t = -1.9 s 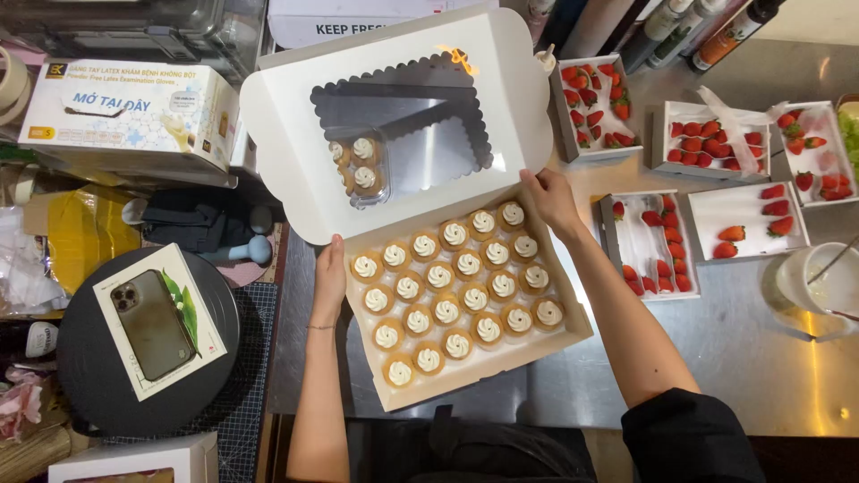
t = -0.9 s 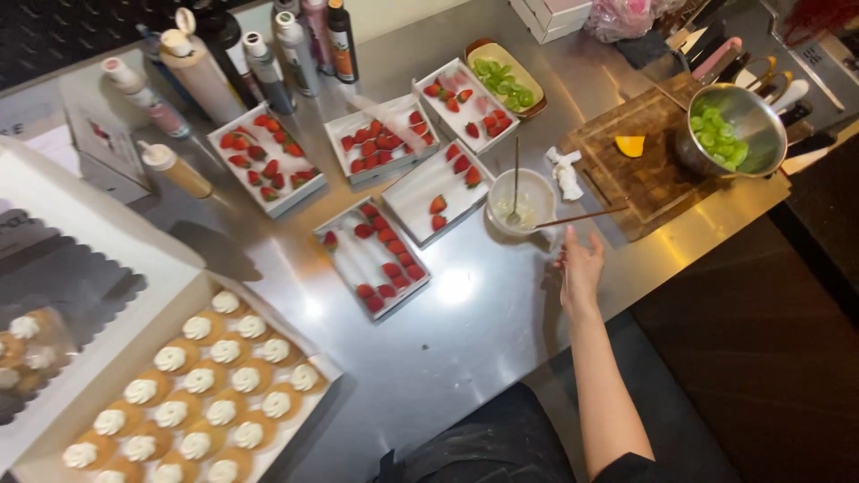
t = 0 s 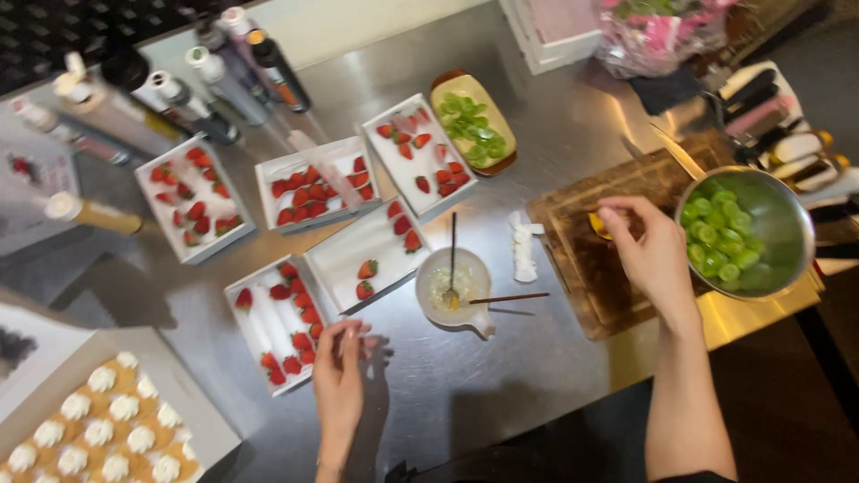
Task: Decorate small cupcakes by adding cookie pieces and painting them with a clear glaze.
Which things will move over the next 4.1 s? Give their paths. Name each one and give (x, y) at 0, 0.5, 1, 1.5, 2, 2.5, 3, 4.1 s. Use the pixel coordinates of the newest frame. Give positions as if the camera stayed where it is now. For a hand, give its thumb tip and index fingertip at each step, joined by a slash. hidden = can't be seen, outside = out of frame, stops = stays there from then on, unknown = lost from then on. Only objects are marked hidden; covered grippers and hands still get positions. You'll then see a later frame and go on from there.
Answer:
white tray of strawberries: (278, 323) (240, 321) (224, 283) (65, 480) stops
steel bowl of green grapes: (745, 232) (696, 204) (585, 310) (325, 323) outside stops
left hand: (340, 336)/(347, 327) (266, 378)/(269, 365) (258, 319)/(279, 309) (212, 375)/(224, 357) outside unknown
right hand: (611, 224)/(614, 217) (692, 254)/(691, 231) (560, 343)/(551, 331) (373, 339)/(372, 321) (230, 316)/(220, 280) outside outside outside

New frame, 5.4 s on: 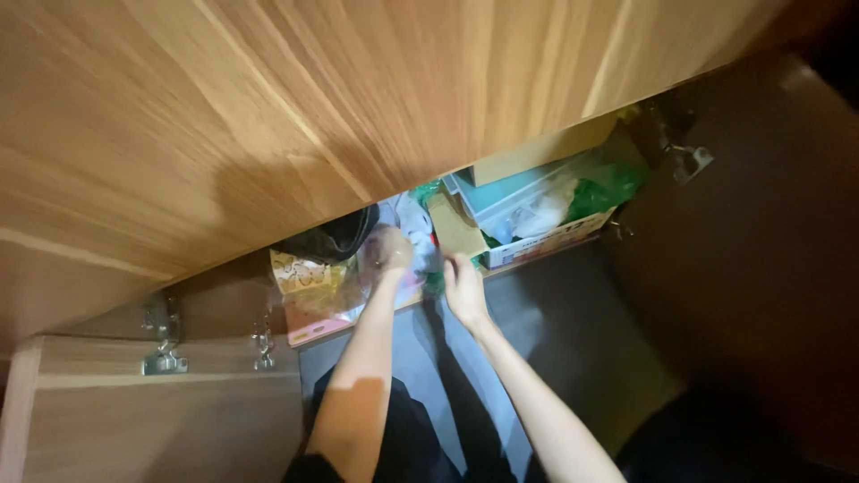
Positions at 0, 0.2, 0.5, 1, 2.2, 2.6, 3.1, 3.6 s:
white plastic bag: (407, 241) (424, 269) (421, 267) (442, 285) (845, 145) hidden hidden hidden
red cookie packet: hidden hidden hidden hidden (783, 288) outside hidden hidden
left hand: (406, 230)/(400, 234) (419, 236)/(412, 237) (414, 243)/(409, 243) (434, 266)/(436, 258) unknown
right hand: (446, 262)/(443, 254) (436, 257)/(427, 250) (416, 269)/(432, 256) (450, 269)/(469, 275) (800, 257)/(781, 253) outside unknown

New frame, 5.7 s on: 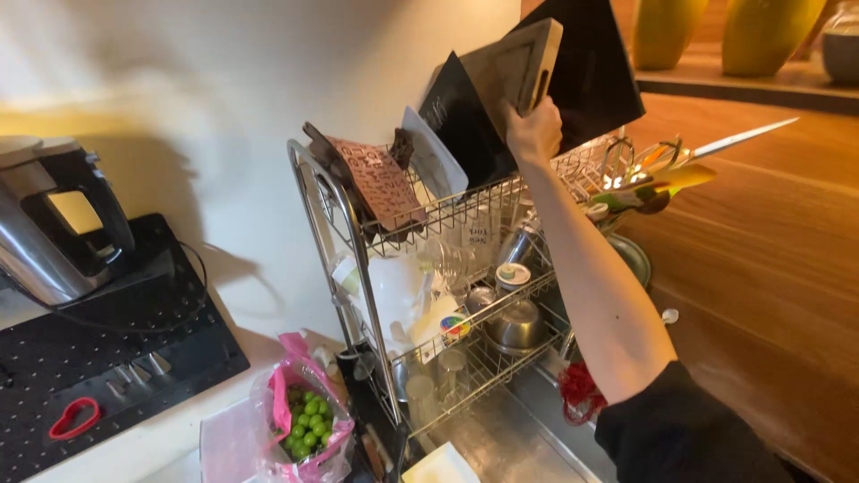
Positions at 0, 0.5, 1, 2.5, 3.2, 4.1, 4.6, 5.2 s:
small light wooden cutting board: (510, 74) (740, 259) outside outside stops
right hand: (508, 101)/(541, 100) outside outside outside outside outside outside outside

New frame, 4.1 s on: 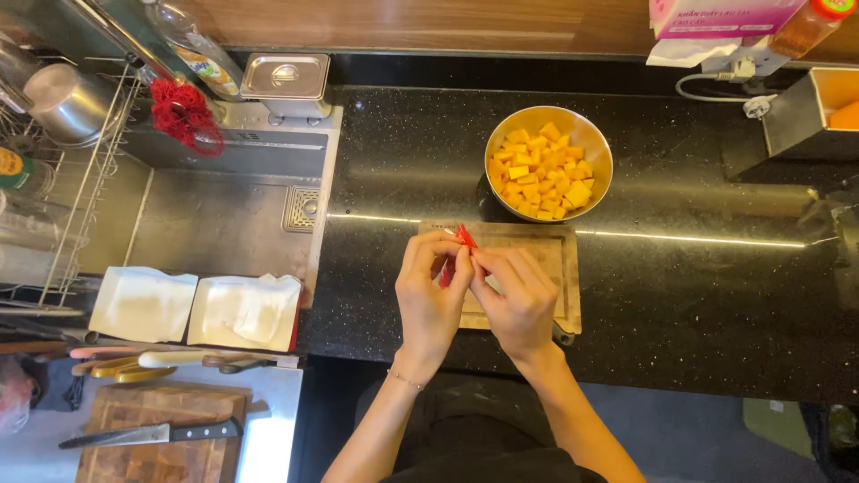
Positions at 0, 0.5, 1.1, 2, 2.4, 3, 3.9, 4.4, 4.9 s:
red cookie packet: (456, 255) (380, 247) (410, 197) (417, 184) (418, 174) (419, 173) (405, 143) stops
stack of round chocolate cookies: hidden (372, 228) (413, 181) (438, 173) (445, 174) (449, 177) (472, 235) (482, 232) (482, 236)
left hand: (466, 251)/(458, 248) (344, 202)/(345, 202) (421, 158)/(419, 160) (419, 210)/(413, 178) (415, 193)/(411, 165) (414, 190)/(409, 160) (413, 194)/(407, 175) (488, 250)/(482, 217) (484, 259)/(471, 230)
right hand: (471, 265)/(476, 255) (464, 251)/(458, 248) (421, 300)/(419, 297) (433, 174)/(455, 152) (433, 184)/(464, 165) (435, 184)/(471, 163) (457, 246)/(492, 219) (484, 258)/(506, 222) (508, 285)/(528, 277)

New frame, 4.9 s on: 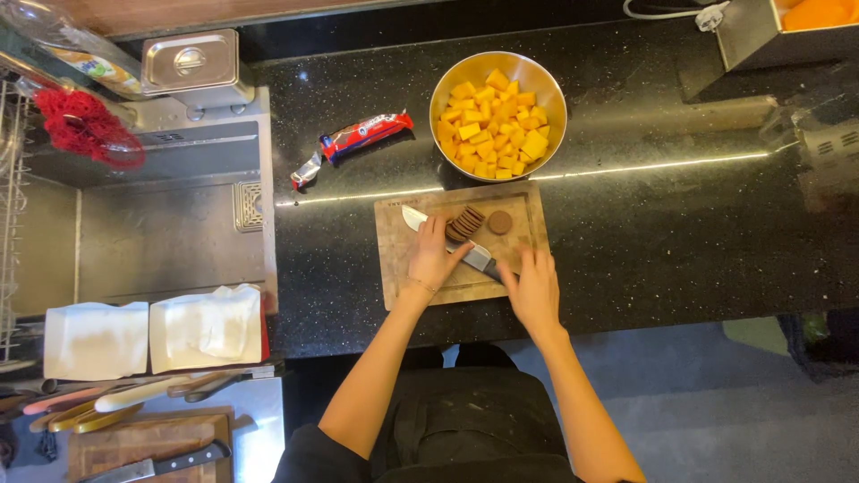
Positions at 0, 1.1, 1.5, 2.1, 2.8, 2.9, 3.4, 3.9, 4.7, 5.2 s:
red cookie packet: (365, 134) (370, 195) (360, 172) (416, 157) stops
black-handled kitchen knife: (472, 255) (472, 255) (472, 255) (470, 259) (502, 249) (498, 249) (501, 261) (520, 263) (467, 298) (464, 303)
stack of round chocolate cookies: (464, 224) (488, 258) (546, 251) stops
round chocolate cookie: hidden hidden hidden (337, 151) (479, 236) (482, 235) (484, 238) (483, 246) (471, 261) (471, 261)
left hand: (471, 247)/(451, 218) (354, 191)/(366, 185) (358, 171)/(359, 163) (354, 158)/(346, 146) (482, 253)/(473, 233) (483, 250)/(479, 231) (484, 254)/(481, 235) (509, 268)/(494, 247) (453, 304)/(444, 283) (451, 303)/(445, 286)
right hand: (501, 269)/(519, 256) (488, 278)/(491, 267) (440, 252)/(457, 236) (497, 272)/(518, 262) (514, 294)/(527, 298) (515, 292)/(528, 299) (518, 302)/(532, 312) (533, 318)/(538, 321) (489, 339)/(503, 343) (490, 342)/(508, 348)

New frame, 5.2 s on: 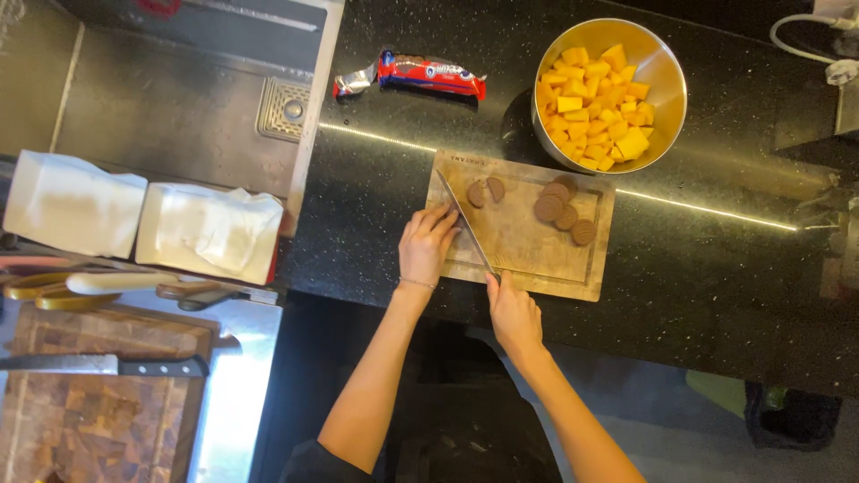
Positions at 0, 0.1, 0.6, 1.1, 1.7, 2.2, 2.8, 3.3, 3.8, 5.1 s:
black-handled kitchen knife: (470, 233) (471, 230) (555, 234) (517, 240) (483, 251) (477, 249) (567, 235) (471, 238) (460, 242) (578, 204)
round chocolate cookie: (458, 217) (465, 215) (471, 216) (501, 209) stops
round chocolate cookie: hidden hidden hidden (519, 243) (488, 247) (492, 233) (486, 224) stops
round chocolate cookie: hidden hidden hidden hidden hidden hidden (531, 205) (445, 226) (445, 224) (433, 211)
left hand: (456, 231)/(454, 212) (457, 231)/(455, 213) (489, 232)/(484, 210) (480, 248)/(467, 222) (470, 249)/(462, 230) (469, 249)/(463, 233) (536, 224)/(527, 190) (450, 243)/(435, 216) (447, 241)/(440, 221) (547, 263)/(550, 229)
right hand: (487, 277)/(501, 286) (485, 272)/(500, 279) (554, 292)/(544, 302) (551, 288)/(549, 294) (513, 295)/(526, 292) (506, 291)/(519, 294) (578, 297)/(571, 306) (501, 282)/(506, 288) (486, 289)/(499, 285) (585, 265)/(575, 281)

